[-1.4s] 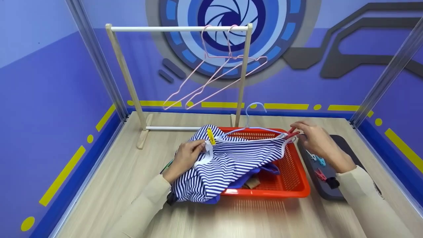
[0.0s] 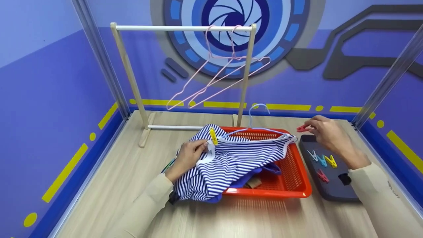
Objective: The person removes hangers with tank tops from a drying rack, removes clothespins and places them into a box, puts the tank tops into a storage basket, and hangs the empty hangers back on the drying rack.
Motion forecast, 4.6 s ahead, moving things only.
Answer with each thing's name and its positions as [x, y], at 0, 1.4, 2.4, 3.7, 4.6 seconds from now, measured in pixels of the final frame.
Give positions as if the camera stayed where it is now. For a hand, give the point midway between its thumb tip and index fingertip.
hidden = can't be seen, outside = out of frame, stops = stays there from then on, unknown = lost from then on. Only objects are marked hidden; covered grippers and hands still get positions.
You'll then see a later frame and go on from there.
red clothespin: [303, 128] [318, 162] [313, 164] stops
right hand: [309, 130] [323, 159] [280, 135] [213, 135] [214, 135]

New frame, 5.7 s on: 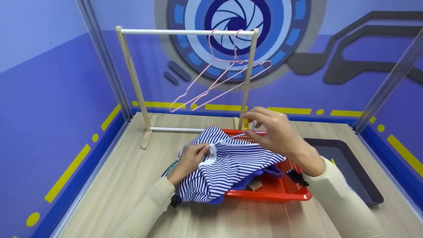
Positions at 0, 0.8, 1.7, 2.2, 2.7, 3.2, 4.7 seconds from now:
light blue hanger: [241, 135] [241, 135] [241, 135] [241, 135] [241, 135] [241, 135] [254, 133]
yellow clothespin: [245, 123] [313, 130] [332, 170] [329, 177] stops
right hand: [243, 129] [310, 134] [329, 167] [328, 170] [321, 154] [305, 145] [297, 140]

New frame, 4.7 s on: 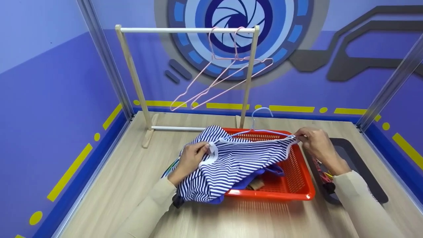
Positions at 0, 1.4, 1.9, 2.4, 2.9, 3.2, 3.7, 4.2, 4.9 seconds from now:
blue and white striped tank top: [228, 163] [227, 164] [224, 165] [223, 164] [224, 165] [225, 165] [221, 165] [217, 164] [214, 163]
light blue hanger: [252, 132] [251, 127] [252, 134] [252, 135] [254, 136] [254, 136] [258, 136] [262, 134] [262, 134]
left hand: [212, 150] [211, 150] [211, 151] [212, 148] [220, 141] [226, 142] [213, 140] [197, 142] [194, 141]
right hand: [299, 138] [293, 145] [298, 135] [296, 143] [299, 145] [299, 145] [303, 146] [306, 146] [306, 144]

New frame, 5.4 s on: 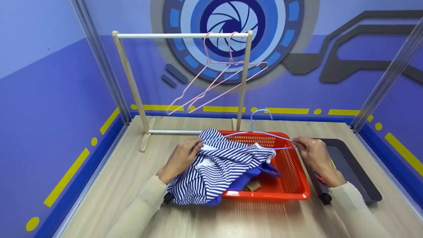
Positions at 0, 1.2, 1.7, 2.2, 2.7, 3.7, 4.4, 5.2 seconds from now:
light blue hanger: [251, 137] [222, 123] [184, 98] [144, 78] [140, 75] [158, 64] [162, 73] [162, 73]
left hand: [205, 145] [175, 138] [140, 127] [108, 122] [106, 114] [128, 91] [134, 99] [170, 123]
right hand: [294, 144] [290, 155] stops

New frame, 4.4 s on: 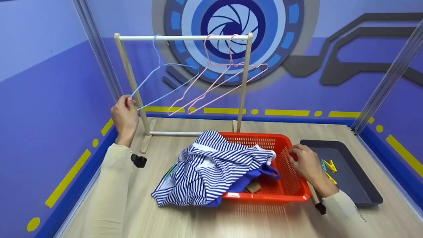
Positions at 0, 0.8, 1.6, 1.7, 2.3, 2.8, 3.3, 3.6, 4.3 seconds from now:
blue and white striped tank top: [210, 167] [210, 167] [211, 167] [211, 167] [213, 165] [222, 157] [240, 148] [247, 151] [243, 163]
left hand: [135, 100] [171, 125] [196, 166] [197, 167] [195, 167] [207, 144] [235, 130] [244, 135] [238, 156]

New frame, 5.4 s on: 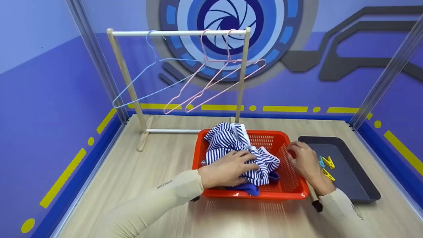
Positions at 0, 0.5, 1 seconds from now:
left hand: [256, 176] [248, 179] [248, 167]

